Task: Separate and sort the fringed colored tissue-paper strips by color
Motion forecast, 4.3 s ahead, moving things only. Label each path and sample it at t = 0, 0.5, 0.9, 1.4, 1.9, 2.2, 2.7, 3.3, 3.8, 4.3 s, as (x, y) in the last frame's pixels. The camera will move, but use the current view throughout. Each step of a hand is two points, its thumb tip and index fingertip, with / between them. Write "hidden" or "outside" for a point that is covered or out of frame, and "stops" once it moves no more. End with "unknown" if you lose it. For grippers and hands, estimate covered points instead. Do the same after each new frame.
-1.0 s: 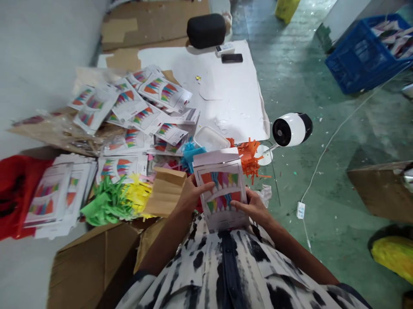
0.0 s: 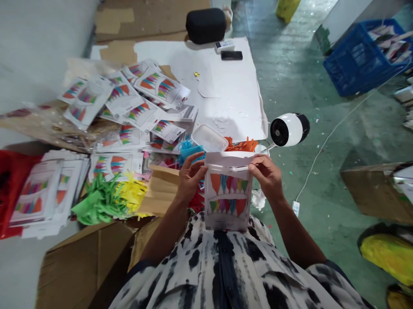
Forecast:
printed tassel garland packet: (228, 191) (226, 191) (228, 194) (233, 195) (230, 198) (228, 199) (226, 199) (224, 197) (213, 180) (210, 179)
left hand: (206, 167)/(201, 153) (208, 165)/(206, 164) (210, 160)/(205, 153) (214, 160)/(213, 159) (212, 166)/(214, 166) (212, 171)/(213, 168) (208, 173)/(207, 171) (220, 166)/(222, 164) (200, 165)/(199, 158) (159, 177)/(167, 166)
right hand: (249, 166)/(250, 166) (249, 166)/(250, 166) (251, 169)/(255, 165) (255, 165)/(254, 165) (255, 172)/(255, 172) (254, 173)/(254, 175) (247, 179)/(244, 169) (241, 169)/(240, 162) (225, 161)/(225, 157) (216, 166)/(214, 161)

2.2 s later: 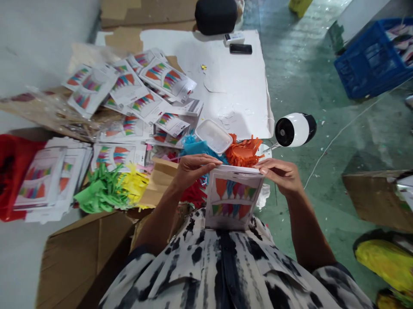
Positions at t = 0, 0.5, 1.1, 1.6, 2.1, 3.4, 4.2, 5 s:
printed tassel garland packet: (233, 197) (230, 196) (227, 194) (215, 177) (213, 175) (191, 179) stops
tan sticker backing sheet: (159, 182) (159, 182) (159, 182) (159, 182) (165, 186) (173, 176) (173, 175) (166, 168)
left hand: (218, 167)/(219, 164) (214, 169)/(212, 167) (226, 163)/(228, 160) (204, 161)/(203, 153) (161, 170)/(170, 160) (168, 179)/(176, 182) (171, 172)/(173, 182) (158, 148)/(164, 159)
right hand: (261, 171)/(260, 173) (252, 177)/(250, 167) (246, 167)/(245, 160) (229, 158)/(229, 155) (220, 163)/(218, 158) (179, 181)/(175, 173) (179, 183)/(175, 181) (201, 171)/(202, 172)

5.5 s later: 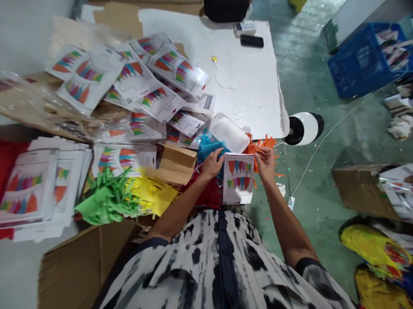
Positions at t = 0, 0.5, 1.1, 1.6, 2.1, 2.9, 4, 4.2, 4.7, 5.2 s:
printed tassel garland packet: (238, 179) (246, 177) (255, 172) (307, 183) (339, 198) (349, 191) (319, 192) (317, 192) (313, 192) (303, 192)
left hand: (225, 157)/(224, 150) (231, 157)/(230, 157) (239, 155)/(233, 156) (268, 162)/(261, 157) (286, 169)/(276, 167) (309, 171)/(288, 164) (300, 166)/(283, 162) stops
right hand: (256, 154)/(261, 150) (248, 155)/(252, 151) (256, 153)/(261, 148) (278, 158)/(290, 149) (321, 159)/(328, 153) (302, 164)/(312, 159) (303, 163)/(299, 163) (302, 161)/(299, 161) (301, 164)/(316, 139) (296, 166)/(295, 162)

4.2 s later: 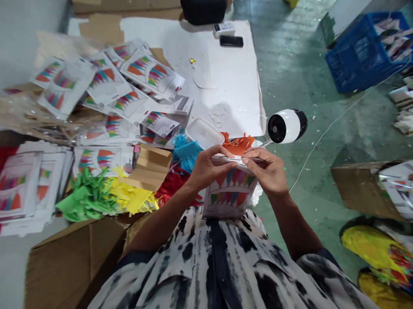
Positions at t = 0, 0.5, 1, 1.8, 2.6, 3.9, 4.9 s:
printed tassel garland packet: (230, 189) (230, 189) (231, 189) (223, 187) (120, 78) (47, 67) (47, 67)
tan sticker backing sheet: (150, 169) (150, 169) (150, 169) (150, 169) (150, 169) (128, 149) (140, 135)
left hand: (240, 165)/(231, 161) (240, 166)/(230, 161) (240, 166)/(233, 160) (197, 156)/(202, 145) (100, 205)/(109, 203) (93, 148)/(96, 150) unknown
right hand: (242, 159)/(243, 159) (241, 162)/(254, 137) (243, 164)/(241, 160) (227, 162)/(226, 155) (108, 103)/(115, 99) (140, 166)/(149, 147) (155, 154)/(165, 145)

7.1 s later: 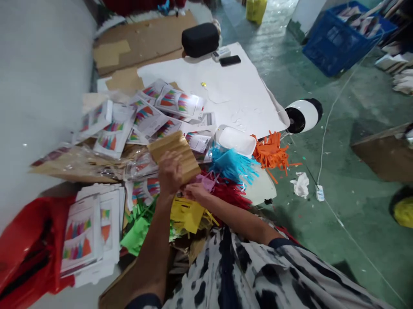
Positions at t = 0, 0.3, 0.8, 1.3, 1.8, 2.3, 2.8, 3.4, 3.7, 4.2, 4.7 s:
orange fringed tissue strip: hidden hidden hidden (265, 149) (265, 149) (265, 149) (268, 149) (270, 148) (273, 150) (311, 127) (331, 145)
left hand: (180, 164)/(180, 156) (205, 178)/(209, 174) (256, 193)/(259, 192) (272, 177)/(274, 175) (281, 179)/(283, 177) (279, 165)/(279, 151) (278, 168)/(280, 162) (261, 163)/(265, 159) (266, 156)/(269, 152) (261, 162)/(262, 157) (343, 147)/(331, 138)
right hand: (181, 185)/(181, 185) (225, 180)/(226, 185) (265, 151)/(265, 146) (278, 150)/(274, 145) (301, 182)/(300, 186) (289, 154)/(283, 154) (272, 150)/(273, 153) (277, 148)/(276, 150) (282, 150)/(280, 151) (336, 115)/(336, 115) (355, 141)/(363, 135)

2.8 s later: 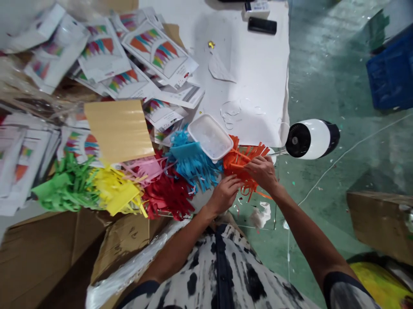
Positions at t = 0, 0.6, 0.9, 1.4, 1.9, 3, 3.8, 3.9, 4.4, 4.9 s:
orange fringed tissue strip: (244, 162) (242, 164) (241, 168) (293, 166) (291, 213) (232, 223) (218, 236) (218, 237) (218, 248) (206, 237)
left hand: (238, 190)/(244, 185) (220, 177)/(227, 174) (228, 171)/(234, 169) (225, 174)/(230, 168) (299, 233)/(292, 207) (233, 233)/(225, 232) (214, 249)/(218, 249) (213, 249)/(215, 248) (200, 275)/(204, 273) (188, 254)/(194, 249)
right hand: (244, 167)/(245, 170) (246, 168)/(246, 169) (246, 174)/(246, 174) (333, 169)/(333, 168) (326, 233)/(342, 239) (234, 253)/(236, 244) (225, 254)/(221, 242) (226, 252)/(224, 247) (202, 277)/(203, 242) (210, 257)/(218, 252)

